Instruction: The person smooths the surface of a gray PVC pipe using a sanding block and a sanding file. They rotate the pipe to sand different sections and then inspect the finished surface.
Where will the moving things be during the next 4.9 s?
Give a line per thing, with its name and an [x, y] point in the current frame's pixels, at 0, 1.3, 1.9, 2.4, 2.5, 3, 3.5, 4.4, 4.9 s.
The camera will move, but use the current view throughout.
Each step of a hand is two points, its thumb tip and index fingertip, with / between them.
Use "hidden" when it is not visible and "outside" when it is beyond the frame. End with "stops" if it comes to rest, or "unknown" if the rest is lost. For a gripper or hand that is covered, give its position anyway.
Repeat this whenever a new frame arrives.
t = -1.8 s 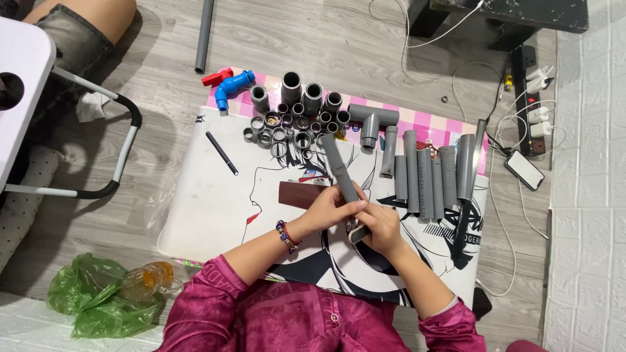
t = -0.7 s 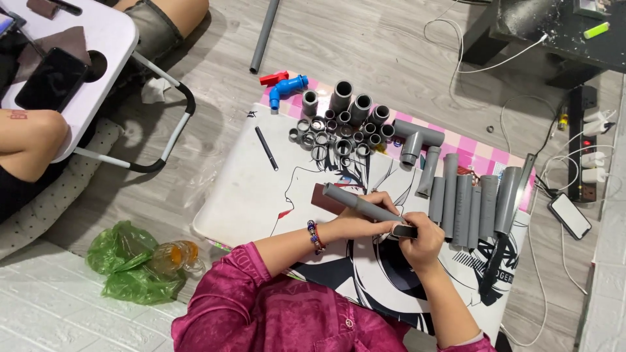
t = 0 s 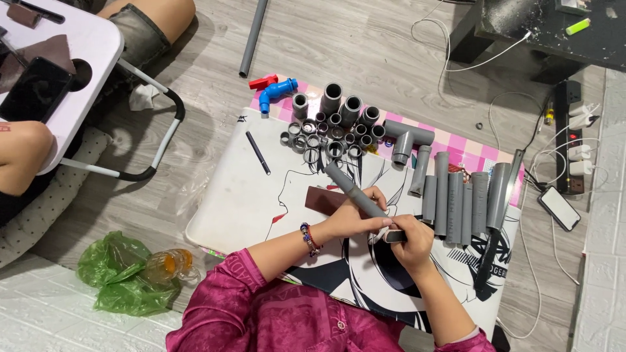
gray PVC pipe with angled tip: [357, 196] [350, 183] [349, 189] [336, 191] [338, 196] [341, 200] [336, 188] [349, 195] [357, 199]
flat black sanding file: [399, 236] [393, 225] [385, 223] [381, 223] [380, 224] [383, 224] [386, 224] [387, 226] [385, 232]
left hand: [389, 222]/[385, 210] [379, 201]/[375, 194] [377, 202]/[382, 196] [372, 194]/[379, 196] [370, 195]/[376, 190] [376, 194]/[379, 193] [363, 188]/[374, 198] [377, 205]/[383, 216] [390, 215]/[388, 224]
right hand: [392, 220]/[390, 222] [375, 236]/[389, 218] [378, 226]/[388, 217] [378, 225]/[386, 221] [377, 226]/[385, 221] [374, 225]/[386, 221] [380, 226]/[391, 217] [385, 220]/[392, 219] [380, 226]/[391, 223]

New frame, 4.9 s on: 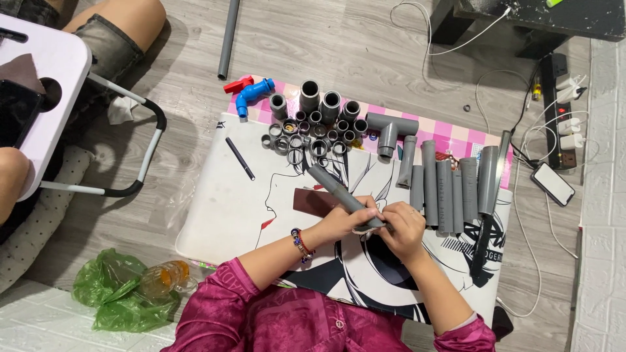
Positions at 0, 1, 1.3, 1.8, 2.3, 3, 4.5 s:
gray PVC pipe with angled tip: [344, 197] [344, 197] [349, 204] [342, 196] [349, 206] [328, 190] [337, 206]
flat black sanding file: [375, 228] [384, 229] [375, 234] [385, 227] [377, 234] [427, 217] [390, 204]
left hand: [377, 210]/[377, 219] [375, 211]/[373, 221] [381, 223]/[381, 226] [375, 213]/[374, 222] [381, 222]/[381, 224] [361, 195]/[363, 185] [364, 200]/[364, 185]
right hand: [369, 222]/[381, 219] [371, 230]/[385, 221] [364, 233]/[386, 227] [370, 231]/[388, 222] [363, 233]/[386, 226] [417, 206]/[425, 204] [387, 206]/[395, 203]

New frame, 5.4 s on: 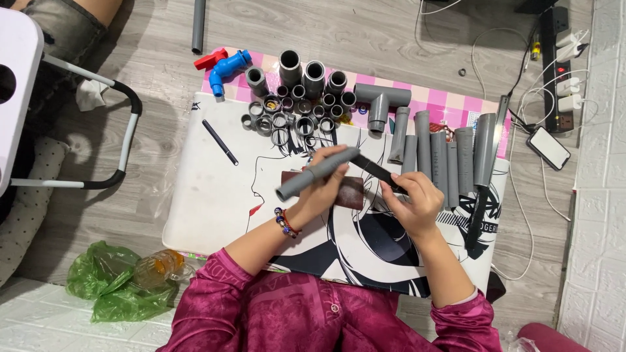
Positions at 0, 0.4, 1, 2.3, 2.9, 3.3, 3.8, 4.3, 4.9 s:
gray PVC pipe with angled tip: [319, 173] [314, 147] [318, 147] [335, 166] [336, 168] [335, 167] [336, 169] [337, 171] [328, 156]
flat black sanding file: [379, 173] [392, 180] [367, 170] [374, 190] [365, 195] [375, 192] [377, 194] [380, 191] [386, 227]
left hand: [349, 164]/[346, 150] [328, 145]/[350, 150] [335, 151]/[354, 156] [351, 170]/[368, 171] [354, 173]/[369, 173] [354, 173]/[369, 175] [352, 174]/[365, 182] [353, 174]/[368, 180] [337, 161]/[356, 174]
right hand: [384, 180]/[394, 179] [388, 180]/[400, 171] [377, 169]/[380, 167] [388, 180]/[384, 184] [376, 187]/[372, 193] [380, 186]/[381, 190] [382, 187]/[379, 188] [387, 181]/[384, 186] [381, 208]/[404, 187]

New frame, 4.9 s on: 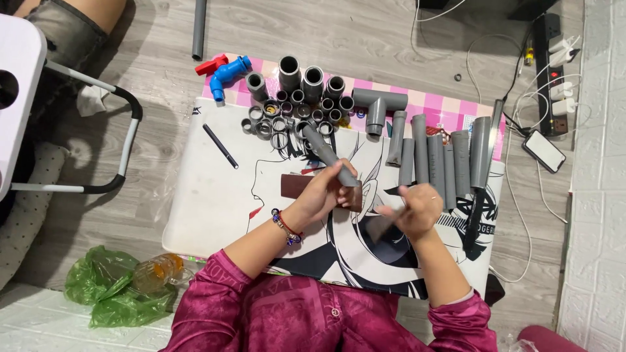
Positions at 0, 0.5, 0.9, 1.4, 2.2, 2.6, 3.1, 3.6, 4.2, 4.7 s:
gray PVC pipe with angled tip: [328, 155] [339, 174] [334, 170] [335, 170] [333, 176] [332, 176] [332, 175] [330, 166] [328, 178] [338, 184]
flat black sanding file: [384, 223] [378, 233] [376, 234] [377, 234] [375, 236] [375, 235] [375, 236] [381, 220] [374, 202] [392, 194]
left hand: [337, 160]/[355, 172] [361, 188]/[366, 186] [355, 189]/[359, 188] [354, 194]/[360, 192] [353, 197]/[359, 192] [353, 198]/[359, 193] [353, 198]/[360, 193] [350, 180]/[357, 185] [350, 186]/[358, 181] [365, 195]/[371, 184]
right hand: [380, 205]/[402, 184] [369, 200]/[370, 191] [367, 200]/[364, 195] [366, 202]/[361, 199] [361, 207]/[360, 201] [361, 207]/[361, 200] [362, 206]/[360, 200] [384, 229]/[379, 198] [368, 204]/[385, 198] [387, 201]/[390, 198]

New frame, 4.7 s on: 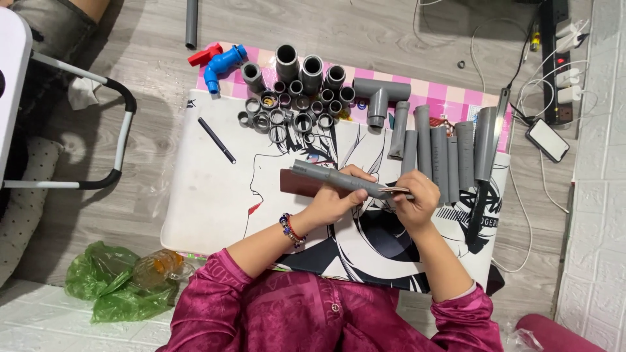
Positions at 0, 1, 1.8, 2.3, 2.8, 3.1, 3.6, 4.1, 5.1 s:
gray PVC pipe with angled tip: [339, 180] [350, 187] [350, 189] [349, 185] [346, 185] [345, 186] [348, 191] stops
flat black sanding file: [395, 191] [381, 203] [380, 210] [380, 209] [384, 207] [385, 208] [379, 213] [378, 210] [372, 222]
left hand: [367, 192]/[374, 181] [377, 197]/[385, 179] [377, 201]/[387, 184] [375, 198]/[385, 181] [370, 195]/[381, 178] [370, 197]/[380, 181] [377, 207]/[387, 188] [373, 201]/[383, 184] [377, 208]/[389, 191]
right hand: [391, 199]/[393, 194] [378, 208]/[390, 195] [383, 209]/[396, 192] [380, 213]/[396, 196] [385, 208]/[397, 192] [385, 209]/[398, 191] [379, 215]/[393, 197] [380, 211]/[393, 195] [378, 201]/[393, 195]

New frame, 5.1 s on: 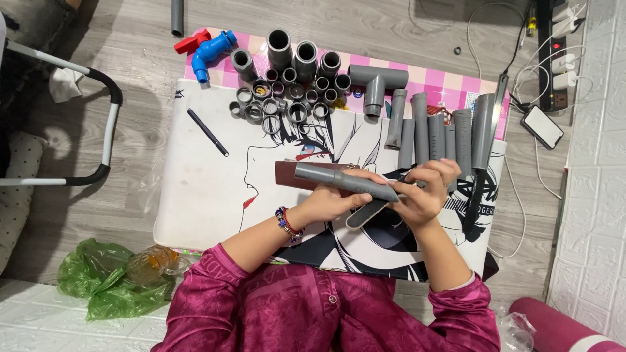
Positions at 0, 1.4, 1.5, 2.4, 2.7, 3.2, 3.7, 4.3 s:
gray PVC pipe with angled tip: [346, 182] [345, 180] [343, 178] [341, 178] [343, 181] [338, 163] [341, 159] [339, 156]
flat black sanding file: [370, 212] [379, 212] [379, 211] [383, 210] [377, 207] [440, 182] [393, 183] [396, 176]
left hand: [375, 197]/[387, 180] [373, 194]/[384, 177] [372, 193]/[381, 176] [371, 194]/[381, 177] [373, 196]/[382, 180] [361, 177]/[371, 171] [359, 174]/[368, 175] [368, 194]/[367, 173]
right hand: [375, 190]/[390, 184] [383, 206]/[393, 184] [384, 205]/[396, 185] [383, 206]/[391, 184] [376, 209]/[390, 192] [429, 185]/[420, 182] [368, 203]/[375, 184] [377, 193]/[374, 181]

